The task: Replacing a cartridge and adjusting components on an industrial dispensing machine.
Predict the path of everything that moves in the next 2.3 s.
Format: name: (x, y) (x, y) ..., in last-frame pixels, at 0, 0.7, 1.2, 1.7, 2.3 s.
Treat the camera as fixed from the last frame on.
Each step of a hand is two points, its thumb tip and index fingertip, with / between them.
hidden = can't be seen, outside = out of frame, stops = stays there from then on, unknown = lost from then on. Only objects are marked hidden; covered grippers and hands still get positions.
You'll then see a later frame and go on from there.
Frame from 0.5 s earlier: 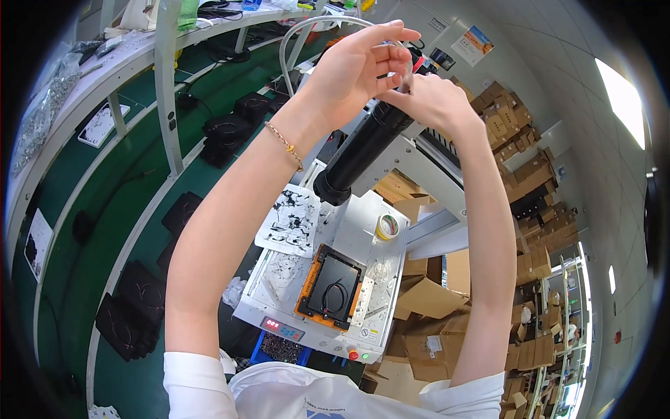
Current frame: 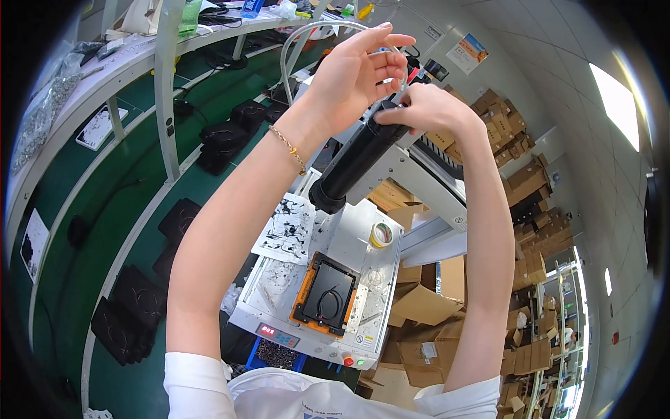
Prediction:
translucent air hose: (312, 25) (307, 27) (305, 30) (307, 30) (304, 37)
left hand: (384, 29)/(410, 46) (377, 28)/(408, 45) (373, 30)/(404, 48) (366, 30)/(399, 44) (368, 37)/(400, 53)
right hand: (370, 111)/(405, 123) (376, 111)/(415, 121) (370, 109)/(416, 126) (370, 111)/(411, 122) (372, 126)/(402, 120)

